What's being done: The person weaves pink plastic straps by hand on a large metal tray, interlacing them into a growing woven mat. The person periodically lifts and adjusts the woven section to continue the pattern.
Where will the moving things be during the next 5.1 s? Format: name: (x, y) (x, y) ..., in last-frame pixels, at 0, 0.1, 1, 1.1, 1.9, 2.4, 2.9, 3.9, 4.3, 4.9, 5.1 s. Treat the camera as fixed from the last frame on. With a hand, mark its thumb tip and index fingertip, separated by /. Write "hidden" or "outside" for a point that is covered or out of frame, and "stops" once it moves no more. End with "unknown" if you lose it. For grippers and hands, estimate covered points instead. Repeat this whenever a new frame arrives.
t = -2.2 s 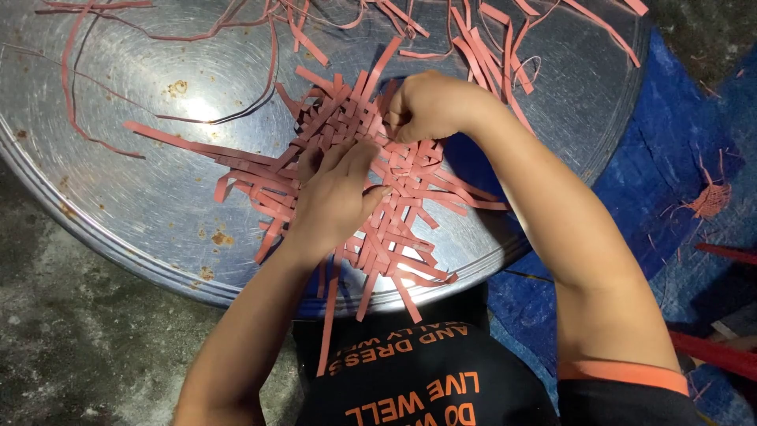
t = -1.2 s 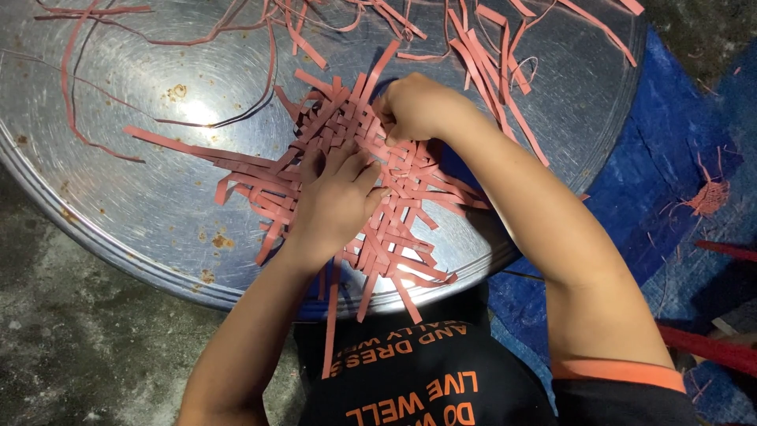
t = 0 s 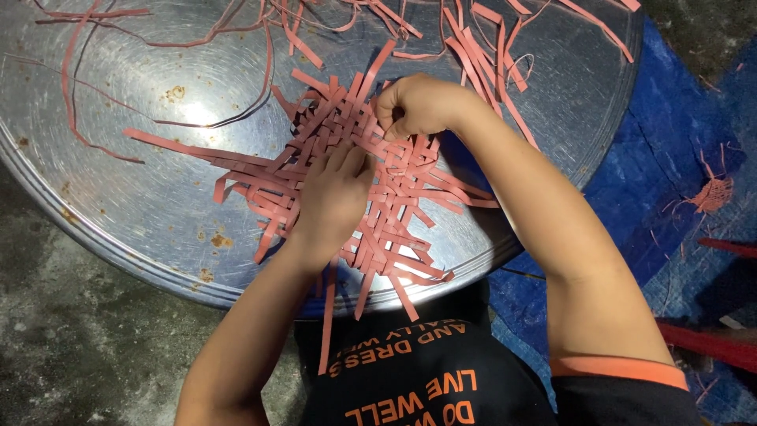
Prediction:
left hand: (350, 170)/(366, 161) (351, 168)/(366, 160) (354, 152)/(356, 161) (356, 154)/(356, 163) (358, 155)/(356, 165) (360, 150)/(359, 161) (368, 151)/(352, 155) (349, 148)/(355, 142) (357, 147)/(363, 157) (350, 158)/(356, 170) (352, 159)/(356, 173)
right hand: (391, 142)/(393, 135) (390, 142)/(392, 136) (385, 135)/(392, 132) (384, 135)/(391, 133) (380, 142)/(386, 138) (379, 145)/(389, 138) (381, 142)/(381, 135) (379, 151)/(393, 157) (386, 150)/(390, 147) (382, 145)/(382, 139) (386, 143)/(383, 144)

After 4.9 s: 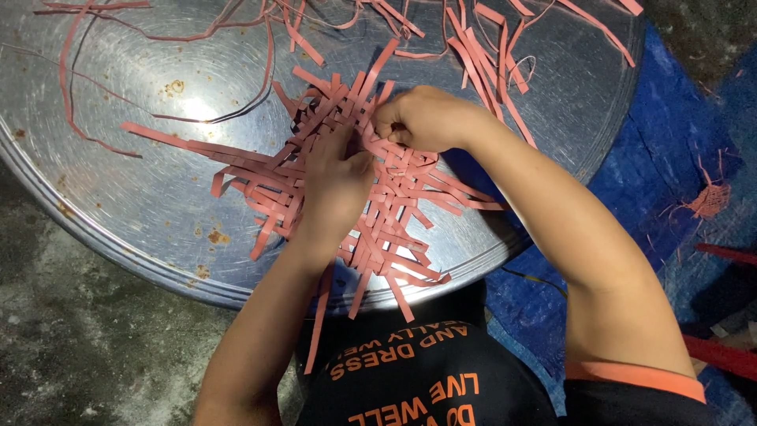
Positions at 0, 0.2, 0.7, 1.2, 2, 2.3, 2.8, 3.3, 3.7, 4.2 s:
left hand: (356, 155)/(361, 167) (358, 155)/(362, 170) (379, 167)/(370, 163) (372, 153)/(369, 163) (371, 161)/(363, 174) (368, 178)/(367, 179) (359, 177)/(363, 138) (366, 182)/(357, 189) (371, 175)/(360, 176) (369, 188)/(352, 170)
right hand: (387, 142)/(388, 136) (391, 141)/(389, 141) (396, 145)/(392, 149) (391, 141)/(389, 147) (397, 136)/(400, 124) (396, 141)/(401, 134) (406, 148)/(400, 126) (404, 211)/(395, 147) stops

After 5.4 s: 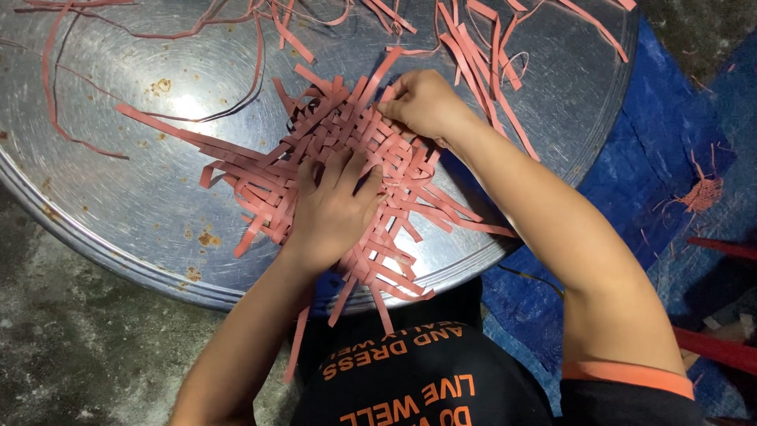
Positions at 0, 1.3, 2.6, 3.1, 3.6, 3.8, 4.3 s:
left hand: (377, 189)/(372, 171) (357, 171)/(333, 182) (353, 181)/(334, 189) (350, 182)/(332, 194) (353, 187)/(334, 196) (354, 187)/(335, 196) (345, 182)/(343, 182)
right hand: (379, 105)/(390, 115) (393, 84)/(398, 96) (387, 62)/(397, 76) (384, 80)/(388, 81) (392, 82)/(403, 88) (393, 63)/(407, 84) (397, 53)/(400, 71)

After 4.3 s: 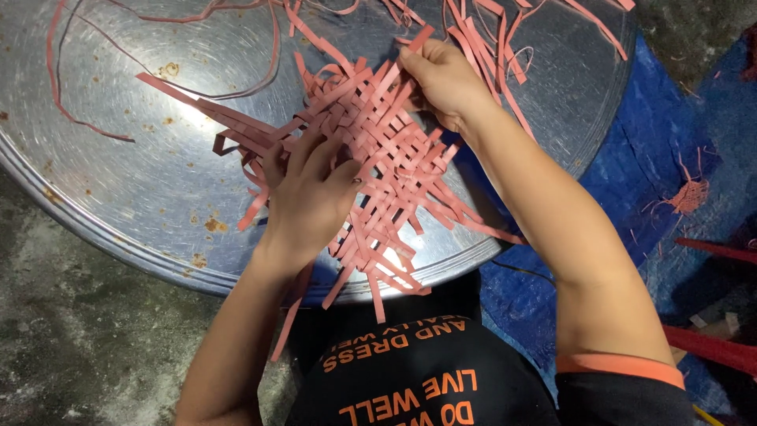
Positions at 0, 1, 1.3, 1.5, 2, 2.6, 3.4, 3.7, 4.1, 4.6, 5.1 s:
left hand: (351, 176)/(349, 176) (387, 191)/(383, 171) (388, 189)/(384, 168) (387, 185)/(383, 162) (384, 188)/(382, 162) (383, 188)/(381, 166) (390, 152)/(401, 151) (422, 173)/(425, 124) (427, 153)/(418, 139) (420, 190)/(417, 152) (419, 166)/(428, 142)
right hand: (404, 50)/(406, 68) (459, 196)/(468, 185) (459, 202)/(467, 187) (461, 206)/(472, 185) (486, 203)/(490, 189) (515, 214)/(490, 213) (489, 212)/(486, 207) (506, 216)/(501, 197) (502, 239)/(495, 224) (508, 222)/(498, 213) (504, 228)/(509, 219)

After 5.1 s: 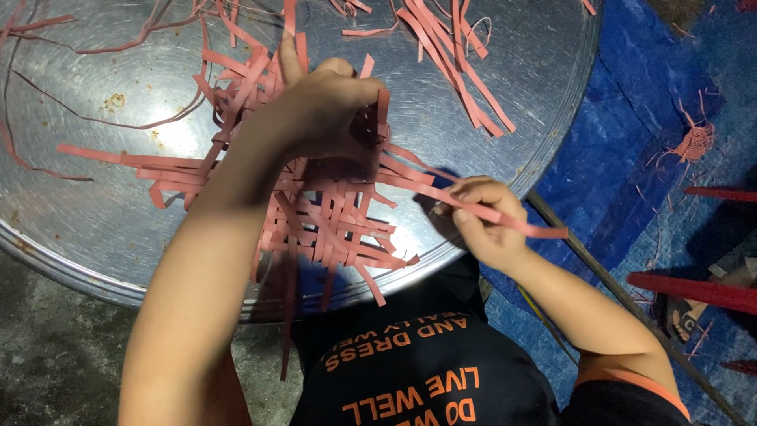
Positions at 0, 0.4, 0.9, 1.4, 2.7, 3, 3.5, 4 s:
left hand: (367, 158)/(370, 132) (374, 171)/(370, 129) (372, 183)/(378, 140) (384, 194)/(382, 137) (384, 182)/(383, 121) (369, 185)/(367, 140) (355, 167)/(365, 141) (368, 178)/(366, 136)
right hand: (458, 211)/(462, 200) (454, 186)/(463, 180) (442, 135)/(442, 137) (401, 96)/(405, 100) (385, 119)/(376, 108) (412, 158)/(382, 116) (390, 158)/(392, 157) (383, 142)/(376, 140)

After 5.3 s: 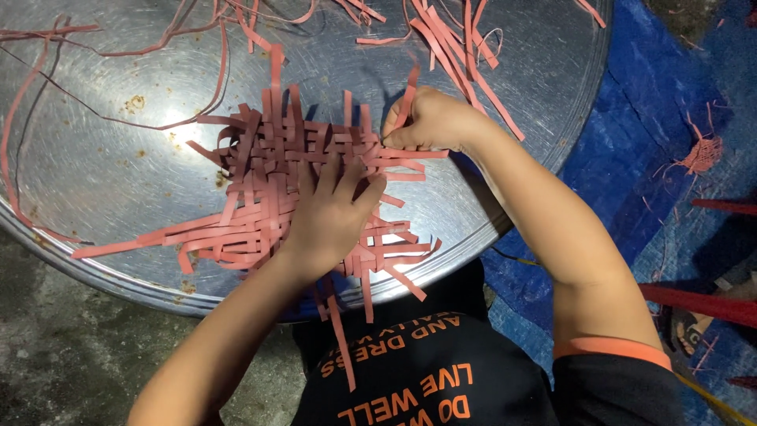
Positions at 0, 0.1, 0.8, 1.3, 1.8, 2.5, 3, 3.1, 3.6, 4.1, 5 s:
left hand: (371, 189)/(377, 177) (370, 194)/(376, 182) (372, 200)/(377, 172) (373, 199)/(380, 172) (375, 198)/(383, 176) (378, 201)/(386, 182) stops
right hand: (389, 146)/(392, 141) (388, 140)/(389, 135) (380, 123)/(382, 120) (407, 125)/(406, 125) (445, 159)/(443, 169) (455, 203)/(448, 201) (446, 241)/(438, 235) (430, 260)/(423, 249) (417, 240)/(409, 232) (441, 205)/(428, 203) (423, 179)/(422, 174)

